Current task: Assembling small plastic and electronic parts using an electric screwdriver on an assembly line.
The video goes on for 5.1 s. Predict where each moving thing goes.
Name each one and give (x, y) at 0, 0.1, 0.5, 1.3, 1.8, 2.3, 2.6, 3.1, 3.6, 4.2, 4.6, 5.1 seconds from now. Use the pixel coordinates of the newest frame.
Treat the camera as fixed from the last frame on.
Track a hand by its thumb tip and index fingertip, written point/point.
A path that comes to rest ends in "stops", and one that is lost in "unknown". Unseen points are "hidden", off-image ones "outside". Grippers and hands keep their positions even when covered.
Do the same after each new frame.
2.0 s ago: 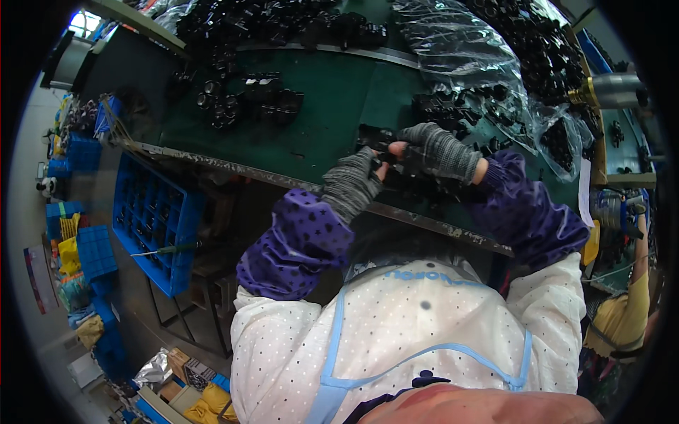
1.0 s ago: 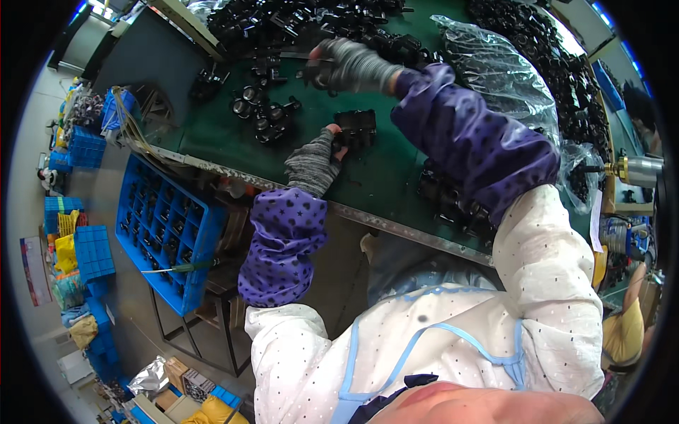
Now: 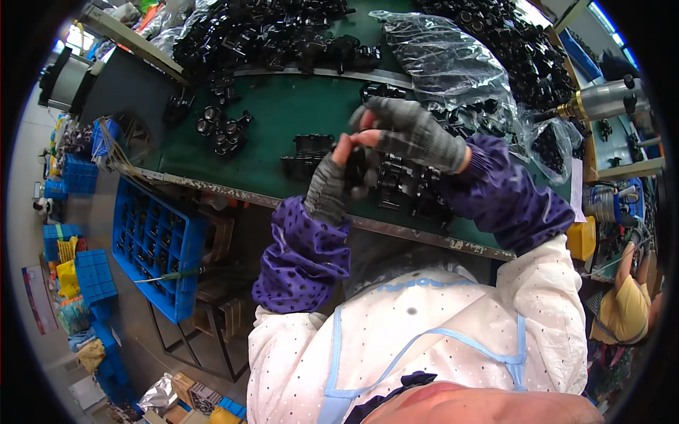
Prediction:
black plastic housing assembly: (310, 157) (310, 157) (310, 157) (330, 149) (349, 149) (338, 149) (335, 150) (334, 161) (349, 171) stops
black plastic housing assembly: (380, 95) (380, 95) (380, 95) (380, 95) (380, 95) (380, 95) (380, 95) (380, 95) (380, 95) (380, 95) (390, 103) (390, 109)
left hand: (346, 132)/(369, 141) (372, 158)/(381, 172) (390, 194)/(389, 201) (324, 169)/(322, 164) (350, 160)/(353, 168) (346, 167)/(337, 164) (343, 169)/(334, 165) (343, 174)/(329, 153) (388, 176)/(386, 178) (389, 127)/(387, 120) (386, 106)/(382, 110) (393, 122)/(384, 120)
right hand: (361, 150)/(363, 134) (380, 168)/(382, 150) (400, 199)/(397, 189) (371, 161)/(377, 154) (371, 157)/(370, 143) (352, 160)/(356, 147) (353, 161)/(359, 160) (348, 169)/(345, 154) (383, 189)/(378, 167) (415, 125)/(417, 119) (417, 101)/(420, 96) (399, 108)/(398, 98)

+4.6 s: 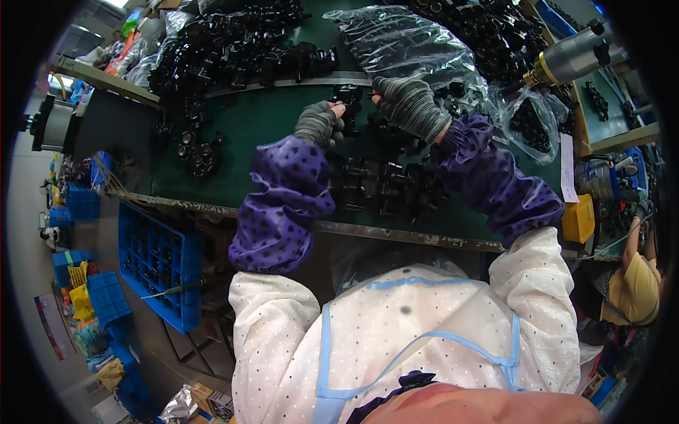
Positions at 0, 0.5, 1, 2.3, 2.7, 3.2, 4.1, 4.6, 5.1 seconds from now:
black plastic housing assembly: (206, 155) (206, 155) (206, 155) (206, 155) (209, 144) (221, 135) (318, 117) (300, 112) (304, 113)
left hand: (346, 107)/(344, 112) (352, 123)/(344, 122) (345, 116)/(337, 115) (301, 145)/(303, 137) (211, 125)/(217, 128) (218, 131)/(221, 134) (337, 137)/(326, 137) (256, 124)/(271, 123) (279, 111)/(306, 116)
right hand: (374, 98)/(377, 92) (352, 109)/(352, 98) (349, 99)/(357, 107) (316, 140)/(317, 131) (337, 127)/(339, 121) (369, 123)/(364, 109) (335, 119)/(339, 111) (303, 102)/(310, 102) (301, 145)/(287, 127)

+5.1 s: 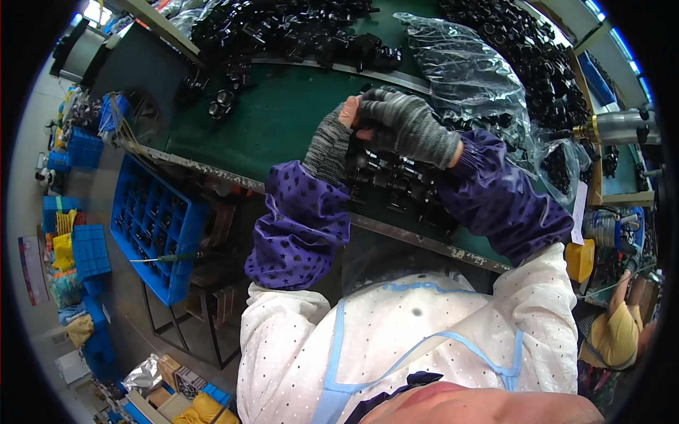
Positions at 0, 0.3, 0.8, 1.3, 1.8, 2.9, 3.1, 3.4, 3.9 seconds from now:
black plastic housing assembly: hidden hidden hidden (363, 46) (342, 73) (359, 118) (349, 119) (327, 124) (316, 166)
left hand: (350, 93)/(374, 106) (379, 141)/(376, 146) (376, 136)/(375, 138) (363, 46)/(361, 41) (331, 74)/(332, 78) (353, 127)/(353, 128) (339, 129)/(340, 129) (313, 130)/(308, 127) (261, 118)/(292, 121)
right hand: (362, 133)/(352, 112) (387, 151)/(382, 138) (384, 146)/(382, 133) (443, 122)/(447, 118) (422, 106)/(423, 95) (371, 120)/(367, 102) (362, 131)/(371, 109) (354, 107)/(363, 107) (315, 140)/(312, 119)

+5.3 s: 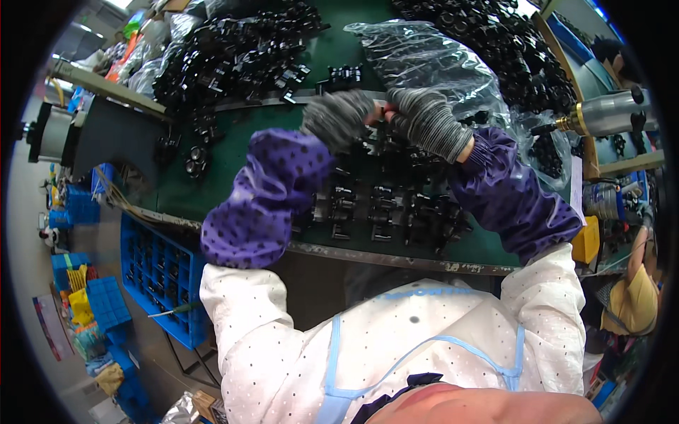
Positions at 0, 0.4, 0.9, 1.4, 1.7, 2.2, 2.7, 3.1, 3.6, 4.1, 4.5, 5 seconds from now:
black plastic housing assembly: (343, 78) (338, 69) (354, 118) (321, 131) (311, 139) (250, 182) (248, 188) stops
black plastic housing assembly: hidden hidden hidden hidden hidden hidden hidden hidden hidden (300, 71) (400, 117) (461, 182)
left hand: (354, 97)/(353, 87) (349, 91)/(330, 79) (360, 147)/(355, 143) (350, 155)/(326, 144) (340, 165)/(316, 149) (253, 178)/(236, 176) (266, 132)/(315, 127) (298, 162)/(326, 157) (339, 153)/(334, 147) (296, 81)/(297, 61) (391, 132)/(393, 98) (453, 197)/(457, 159)
right hand: (389, 111)/(388, 104) (403, 96)/(405, 90) (370, 146)/(366, 118) (338, 129)/(334, 125) (324, 141)/(340, 158) (336, 165)/(341, 156) (309, 174)/(297, 154) (312, 179)/(303, 161) (346, 153)/(345, 142) (484, 140)/(488, 132) (444, 139)/(447, 131) (458, 181)/(459, 156)

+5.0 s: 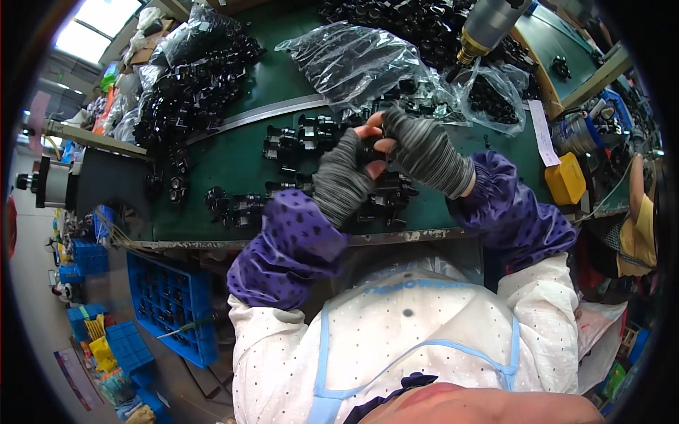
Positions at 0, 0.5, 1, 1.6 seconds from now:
black plastic housing assembly: (367, 143) (387, 149) (225, 153) (245, 160)
left hand: (380, 164)/(375, 129) (391, 168)/(388, 135) (227, 154)/(216, 143) (355, 194)/(357, 169)
right hand: (379, 147)/(375, 125) (396, 147)/(395, 150) (387, 201)/(398, 168) (416, 235)/(405, 226)

